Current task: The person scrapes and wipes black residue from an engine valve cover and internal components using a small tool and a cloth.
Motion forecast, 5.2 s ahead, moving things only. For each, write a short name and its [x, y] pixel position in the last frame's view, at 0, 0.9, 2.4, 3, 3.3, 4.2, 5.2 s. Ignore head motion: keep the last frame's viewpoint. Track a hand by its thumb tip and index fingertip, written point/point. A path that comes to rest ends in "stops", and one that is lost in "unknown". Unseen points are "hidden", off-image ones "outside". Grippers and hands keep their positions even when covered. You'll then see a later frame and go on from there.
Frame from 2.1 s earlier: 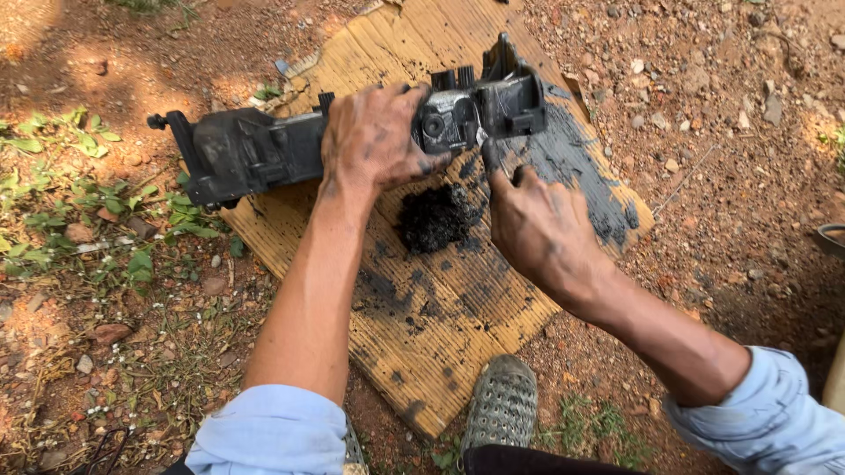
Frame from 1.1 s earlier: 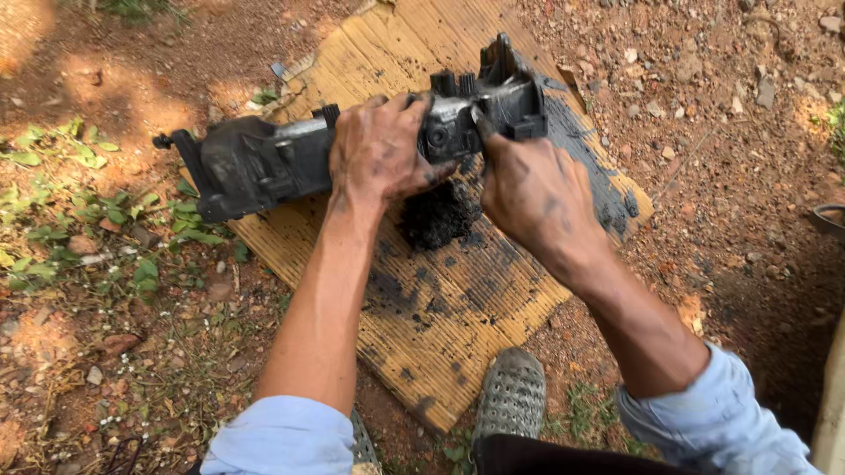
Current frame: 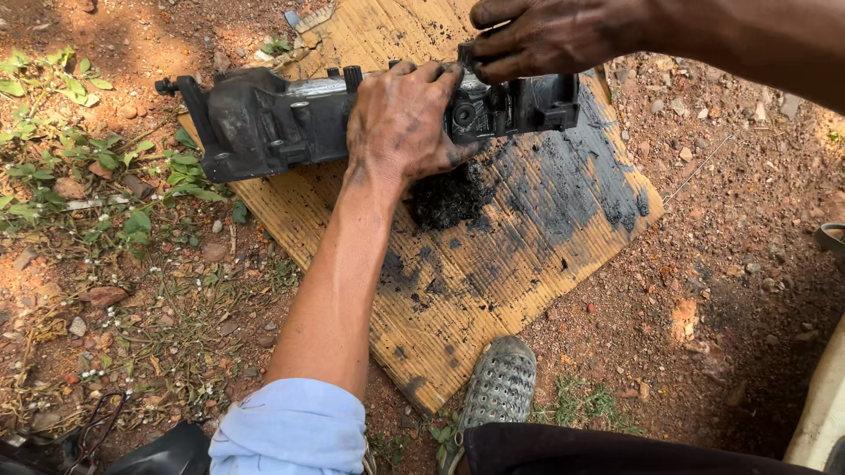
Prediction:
small black-handled knife: hidden hidden [516, 92] [543, 99] [533, 95] [536, 98] [506, 135]
left hand: [475, 153]/[455, 66] [484, 162]/[451, 87] [468, 152]/[456, 65] [457, 126]/[453, 58] [437, 92]/[450, 60] [429, 105]/[454, 65] [452, 135]/[438, 60]
right hand: [536, 49]/[477, 75] [498, 74]/[460, 71] [527, 133]/[511, 88] [548, 114]/[515, 89] [549, 126]/[513, 99] [573, 129]/[546, 107] [512, 168]/[508, 131]

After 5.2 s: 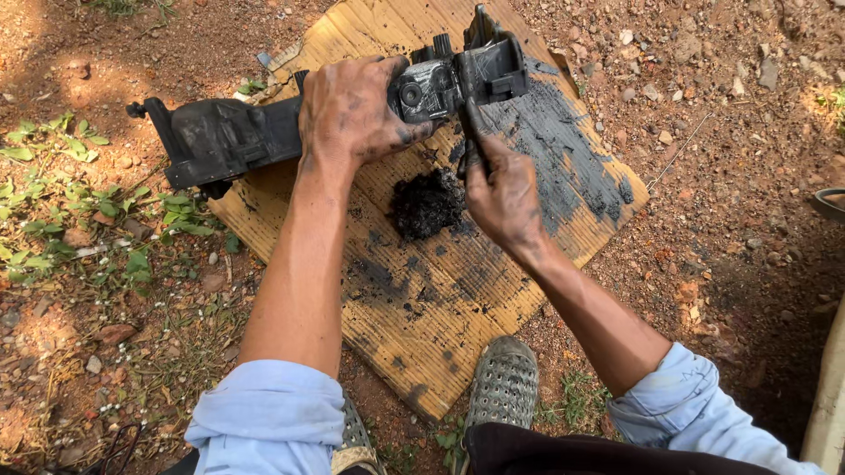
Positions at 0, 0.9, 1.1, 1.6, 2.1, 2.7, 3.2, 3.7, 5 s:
black engine valve cover: [291, 129] [297, 134] [300, 137] [302, 134] [304, 130] [301, 142] [306, 148] [301, 138] [301, 133]
small black-handled knife: [469, 129] [529, 201] [529, 205] [527, 207] hidden hidden hidden [593, 28] hidden
left hand: [420, 136]/[399, 67] [424, 140]/[406, 72] [419, 142]/[411, 65] [438, 148]/[406, 74] [434, 129]/[412, 62] [396, 94]/[417, 69] [400, 110]/[413, 84] [391, 99]/[407, 72] [436, 146]/[402, 74]
right hand: [479, 161]/[471, 125] [490, 149]/[466, 125] [487, 150]/[465, 127] [479, 148]/[463, 132] [470, 132]/[454, 108] [475, 151]/[461, 128] [475, 140]/[463, 112] [499, 87]/[486, 75] [510, 45]/[429, 72]

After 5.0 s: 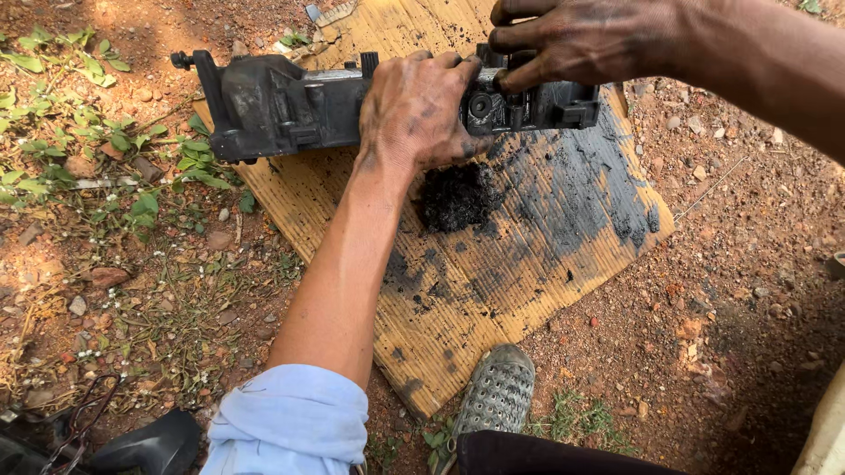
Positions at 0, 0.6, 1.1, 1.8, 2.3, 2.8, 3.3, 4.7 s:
black engine valve cover: [346, 110] [350, 112] [354, 116] [350, 115] [342, 104] [336, 98] [316, 101] [306, 105]
small black-handled knife: hidden hidden outside hidden hidden [516, 259] stops
greasy black rag wad: [456, 198] [456, 198] [456, 198] [456, 198] [456, 198] [445, 185] [562, 151] [571, 74]
left hand: [483, 150]/[463, 69] [497, 160]/[468, 75] [497, 163]/[467, 75] [470, 148]/[473, 72] [487, 140]/[473, 56] [457, 101]/[466, 32] [412, 64]/[421, 43] [412, 69]/[415, 39]
right hand: [581, 60]/[491, 72] [564, 44]/[500, 63] [539, 61]/[499, 69] [534, 91]/[507, 80] [493, 250]/[484, 238] [455, 233]/[452, 203] [561, 169]/[557, 133] [580, 84]/[572, 49]

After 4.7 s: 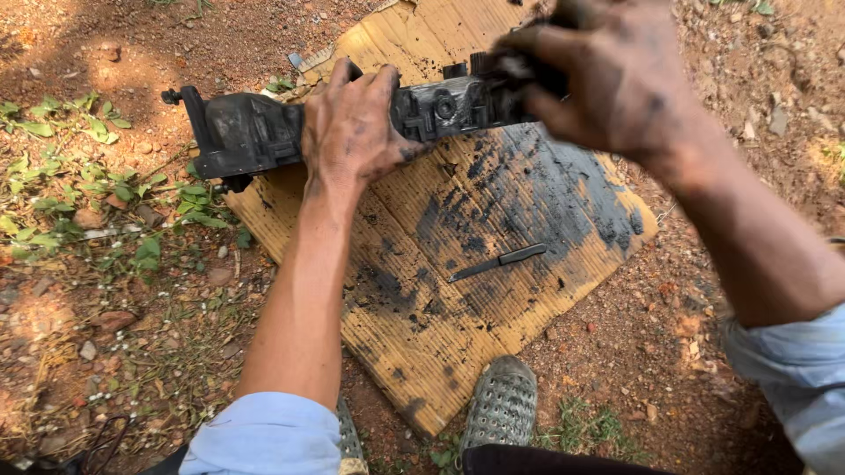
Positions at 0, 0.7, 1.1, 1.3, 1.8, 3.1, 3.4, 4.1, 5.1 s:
black engine valve cover: [293, 132] [303, 131] [295, 128] [292, 131] [299, 141] [301, 137] [292, 132] [285, 123] [317, 111]
small black-handled knife: [502, 260] [502, 260] [502, 260] [502, 260] [502, 260] [502, 260] [502, 260] [502, 260] [583, 118]
greasy black rag wad: [526, 77] [485, 95] [464, 130] [489, 88] [526, 43] [477, 52] hidden hidden [561, 122]
left hand: [387, 90]/[387, 63] [386, 92]/[394, 74] [406, 121]/[388, 64] [385, 98]/[383, 69] [390, 101]/[387, 77] [389, 120]/[394, 85] [385, 102]/[383, 67] [401, 106]/[380, 63] [439, 123]/[427, 55]
right hand: [533, 85]/[523, 54] [492, 119]/[477, 93] [492, 150]/[484, 133] [504, 93]/[478, 55] [512, 44]/[480, 45] [502, 70]/[504, 58] unknown

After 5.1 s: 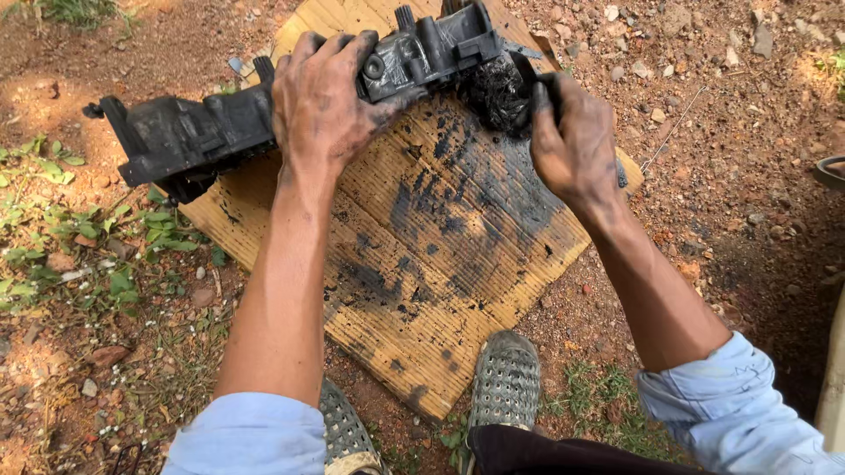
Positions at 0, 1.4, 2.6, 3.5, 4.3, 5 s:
black engine valve cover: [261, 119] [273, 118] [273, 125] [282, 133] stops
small black-handled knife: [531, 79] [513, 61] [503, 67] [534, 48] [498, 20] [506, 24]
left hand: [392, 108]/[364, 39] [433, 105]/[370, 44] [425, 105]/[372, 50] [439, 120]/[377, 59] [447, 121]/[377, 64] [440, 121]/[374, 60]
right hand: [541, 95]/[532, 106] [524, 106]/[530, 118] [520, 106]/[526, 126] [542, 62]/[559, 87] [516, 30]/[527, 45] [516, 37]/[527, 50]

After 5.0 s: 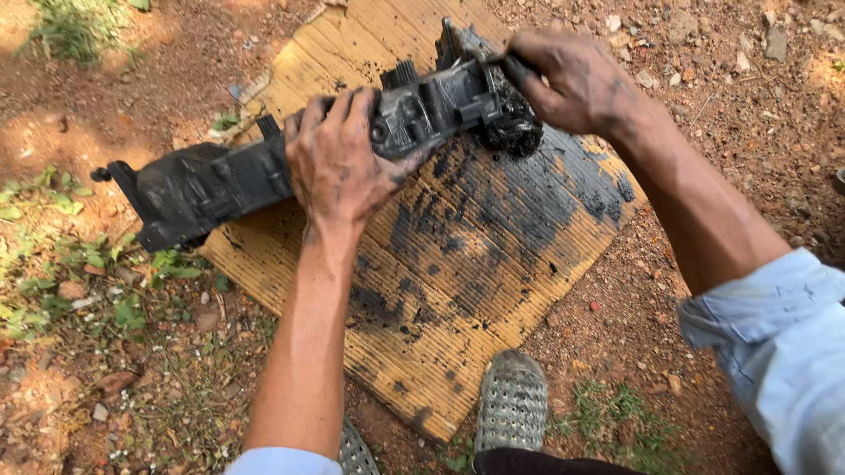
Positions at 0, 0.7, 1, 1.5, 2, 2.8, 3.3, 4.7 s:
small black-handled knife: [499, 58] [454, 40] [449, 43] [468, 37] [464, 36] [446, 54] [457, 53] [477, 136]
left hand: [435, 150]/[368, 90] [369, 128]/[367, 81] [423, 136]/[370, 84] [431, 148]/[371, 87] [423, 144]/[373, 87] [413, 141]/[374, 87] [430, 146]/[369, 91] [422, 127]/[373, 84]
right hand: [510, 67]/[523, 78] [481, 55]/[500, 50] [482, 59]/[500, 53] [492, 60]/[512, 56] [481, 59]/[500, 56] [483, 81]/[469, 71] [485, 83]/[480, 72] [479, 161]/[479, 173]

